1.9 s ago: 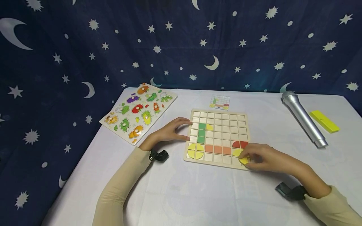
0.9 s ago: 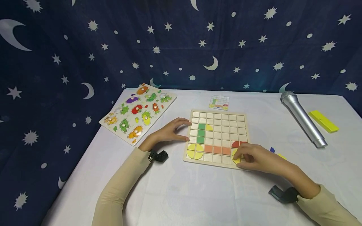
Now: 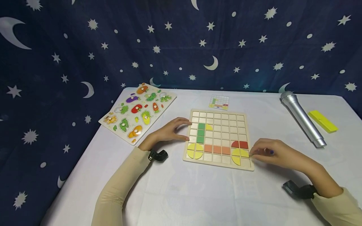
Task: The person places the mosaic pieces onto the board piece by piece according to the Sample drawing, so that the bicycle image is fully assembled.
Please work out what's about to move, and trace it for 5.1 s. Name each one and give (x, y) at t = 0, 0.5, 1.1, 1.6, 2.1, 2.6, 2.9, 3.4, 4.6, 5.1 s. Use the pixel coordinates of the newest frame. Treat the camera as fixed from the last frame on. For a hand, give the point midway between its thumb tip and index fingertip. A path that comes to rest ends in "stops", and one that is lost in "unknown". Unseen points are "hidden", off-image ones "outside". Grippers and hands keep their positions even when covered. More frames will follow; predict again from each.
yellow quarter-circle mosaic piece: hidden hidden (278, 156) (278, 155) (274, 153) (263, 158) (253, 159) (246, 162) stops
right hand: (254, 159) (272, 157) (281, 158) (280, 158) (277, 157) (264, 162) (253, 163) (248, 166) (255, 160) (266, 154)

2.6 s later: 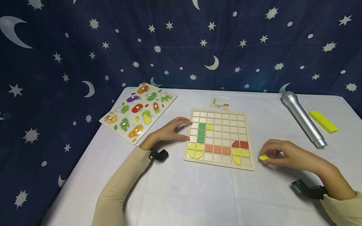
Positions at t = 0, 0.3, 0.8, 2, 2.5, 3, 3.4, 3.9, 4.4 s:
yellow quarter-circle mosaic piece: (264, 158) (253, 159) (247, 161) stops
small blue mosaic piece: hidden hidden hidden hidden hidden (270, 150) (269, 149) (267, 149) (260, 151)
right hand: (265, 162) (254, 163) (248, 166) (255, 160) (267, 154) (271, 154) (271, 153) (269, 152) (261, 155)

